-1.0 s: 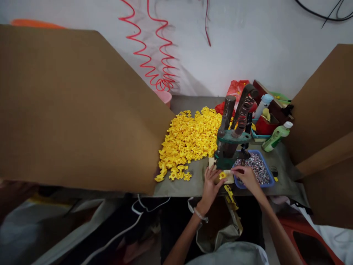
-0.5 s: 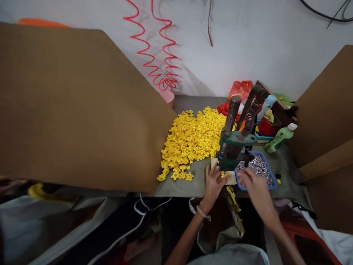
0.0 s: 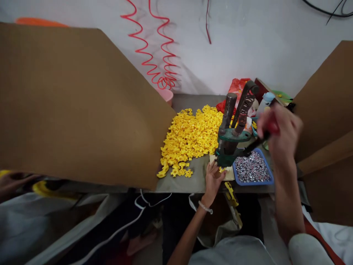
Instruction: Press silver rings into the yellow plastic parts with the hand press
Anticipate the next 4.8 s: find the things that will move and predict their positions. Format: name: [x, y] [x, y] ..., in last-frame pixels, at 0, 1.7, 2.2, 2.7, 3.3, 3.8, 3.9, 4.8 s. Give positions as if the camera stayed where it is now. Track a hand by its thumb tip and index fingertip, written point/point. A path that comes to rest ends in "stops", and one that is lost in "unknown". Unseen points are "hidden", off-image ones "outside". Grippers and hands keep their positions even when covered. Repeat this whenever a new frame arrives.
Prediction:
black press lever with red knob: [261, 138] [249, 122] [250, 122] [269, 153] [250, 123] [250, 123] [250, 123] [259, 143]
yellow plastic part: hidden [222, 173] [222, 171] [222, 182] hidden hidden hidden hidden
yellow plastic part: hidden hidden hidden hidden [200, 169] [223, 174] [223, 175] [224, 170]
right hand: [268, 119]/[253, 127] [225, 170]/[227, 172] [252, 84]/[245, 93] [300, 158]/[283, 144] [246, 167]/[244, 169] [229, 177]/[224, 174] [229, 179]/[223, 174] [267, 123]/[253, 119]

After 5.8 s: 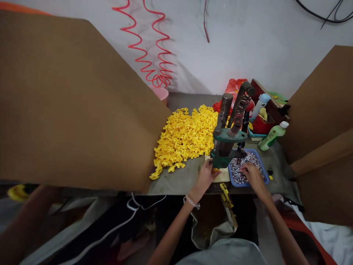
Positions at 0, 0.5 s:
left hand: [220, 170]/[219, 165] [214, 170]/[212, 166]

